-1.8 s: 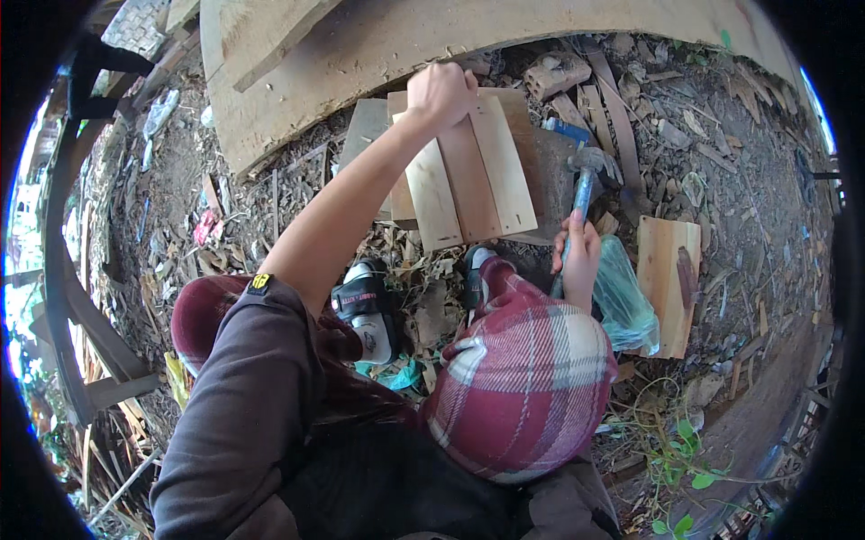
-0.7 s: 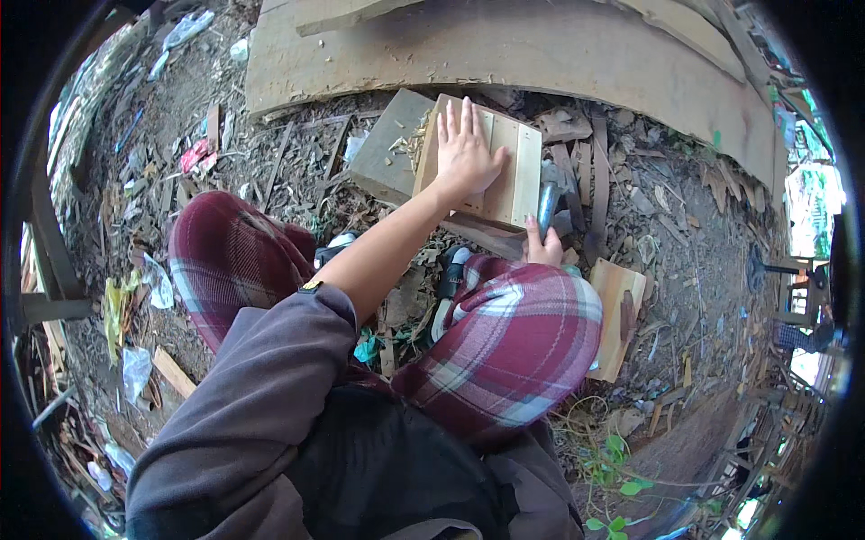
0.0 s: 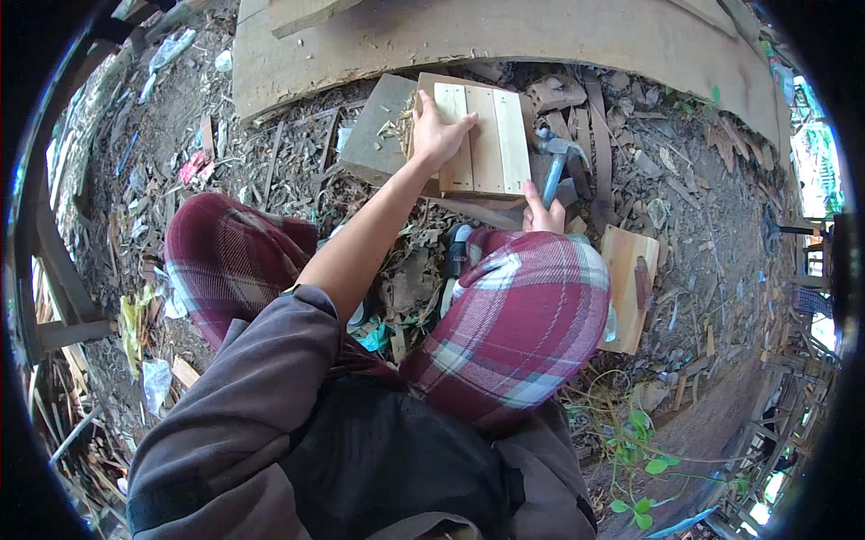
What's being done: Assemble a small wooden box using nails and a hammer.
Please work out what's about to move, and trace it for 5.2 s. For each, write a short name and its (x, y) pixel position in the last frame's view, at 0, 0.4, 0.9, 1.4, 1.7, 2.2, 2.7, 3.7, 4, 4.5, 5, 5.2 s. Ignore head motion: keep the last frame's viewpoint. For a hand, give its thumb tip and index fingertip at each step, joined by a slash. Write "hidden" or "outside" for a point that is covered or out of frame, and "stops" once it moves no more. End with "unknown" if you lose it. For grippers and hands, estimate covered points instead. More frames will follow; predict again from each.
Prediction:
wooden three-slat box panel: (481, 139) (479, 138) (477, 138) (487, 139) (483, 137) (479, 151) (488, 163) (484, 180) (490, 183) (489, 180) (485, 181) (488, 172)
blue-handled claw hammer: (554, 175) (554, 175) (551, 172) (564, 175) (585, 194) (570, 192) (556, 203) (560, 206) (563, 212) (576, 204) (581, 197) (552, 212)
left hand: (476, 120)/(417, 94) (473, 117)/(429, 91) (474, 121)/(433, 98) (481, 120)/(434, 98) (475, 114)/(439, 91) (470, 116)/(437, 94) (479, 113)/(449, 90) (479, 117)/(449, 93) (485, 119)/(454, 94) (479, 110)/(450, 86) (480, 116)/(451, 91) (484, 116)/(457, 87)
right hand: (525, 183)/(533, 199) (523, 182)/(533, 199) (517, 177)/(534, 194) (548, 182)/(548, 206) (578, 224)/(563, 242) (570, 220)/(570, 247) (568, 222)/(571, 251) (560, 230)/(572, 257) (567, 237)/(575, 257) (560, 243)/(574, 262) (575, 230)/(577, 257) (562, 228)/(566, 253)

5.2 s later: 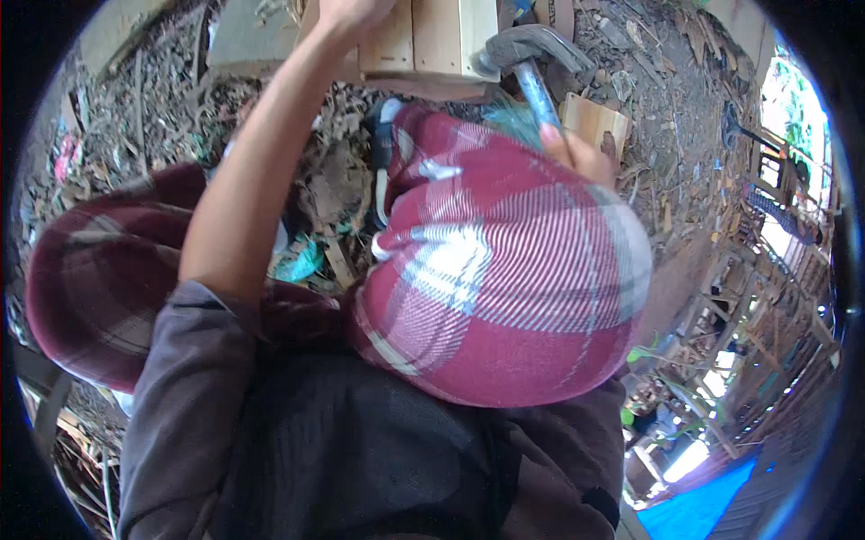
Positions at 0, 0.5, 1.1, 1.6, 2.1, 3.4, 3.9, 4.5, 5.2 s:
wooden three-slat box panel: (428, 34) outside outside outside outside outside outside outside outside
blue-handled claw hammer: (535, 92) (591, 42) (579, 33) (547, 47) (620, 50) (618, 45) (564, 111) (593, 70) (607, 60)
right hand: (554, 118)/(552, 146) (567, 76)/(559, 114) (575, 66)/(562, 104) (557, 69)/(563, 106) (604, 68)/(588, 108) (595, 62)/(584, 105) (567, 135)/(549, 172) (583, 108)/(570, 146) (596, 97)/(570, 138)

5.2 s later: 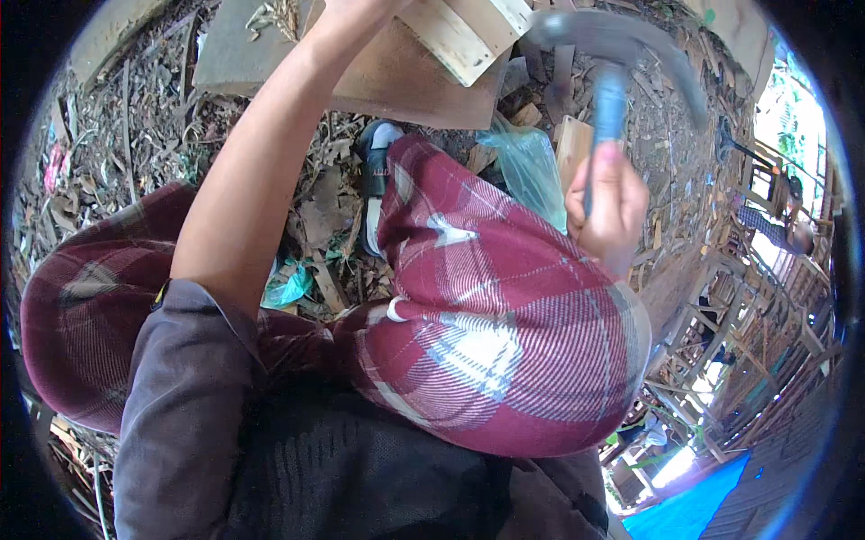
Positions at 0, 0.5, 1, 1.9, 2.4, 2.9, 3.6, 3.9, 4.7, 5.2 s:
wooden three-slat box panel: (462, 24) (457, 24) (460, 26) (464, 31) (462, 18) (470, 13) (453, 17) (446, 6) (438, 27) (427, 26)
blue-handled claw hammer: (610, 103) (525, 107) (619, 128) (539, 119) (662, 137) (546, 112) (535, 116) (630, 126) (547, 196) (559, 203)
left hand: outside outside outside outside outside outside outside outside (472, 4)/outside (522, 66)/(520, 9)
right hand: (594, 143)/(565, 183) (545, 140)/(540, 165) (591, 156)/(566, 192) (552, 150)/(545, 183) (637, 164)/(591, 186) (554, 166)/(559, 172) (567, 149)/(553, 164) (606, 156)/(571, 179) (540, 210)/(519, 225) (549, 219)/(523, 232)

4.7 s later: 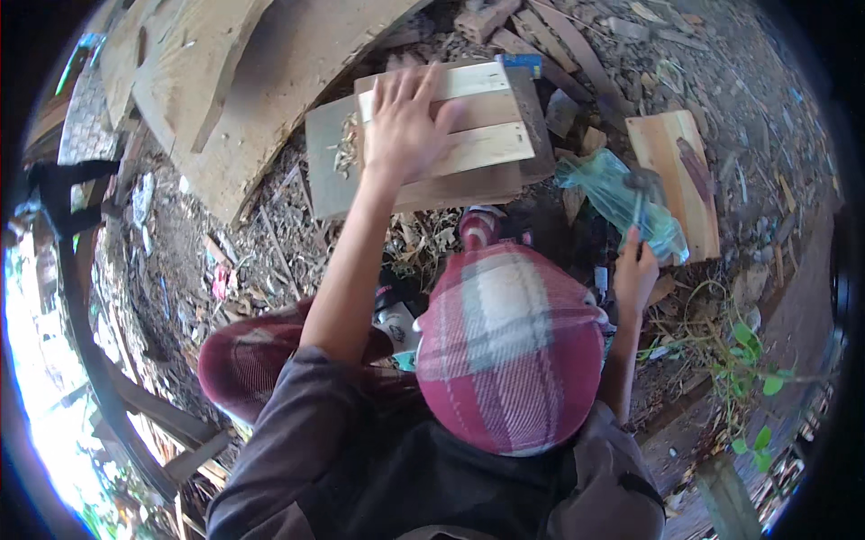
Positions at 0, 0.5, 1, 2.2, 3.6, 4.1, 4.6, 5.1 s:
blue-handled claw hammer: (639, 213) (655, 216) (664, 195) hidden (626, 194) (619, 169) stops
small nail: hidden hidden hidden hidden (348, 91) (389, 86) (388, 91) (386, 94)
left hand: (455, 94)/(422, 49) (533, 111)/(501, 65) (441, 107)/(420, 78) (349, 139)/(338, 135) (340, 101)/(342, 89) (383, 91)/(383, 86) stops
right hand: (636, 230)/(627, 253) (651, 236)/(636, 259) (638, 229)/(634, 240) (615, 234)/(619, 253) (624, 212)/(621, 237) (617, 192)/(616, 220) (614, 198)/(616, 225) (611, 201)/(613, 224)

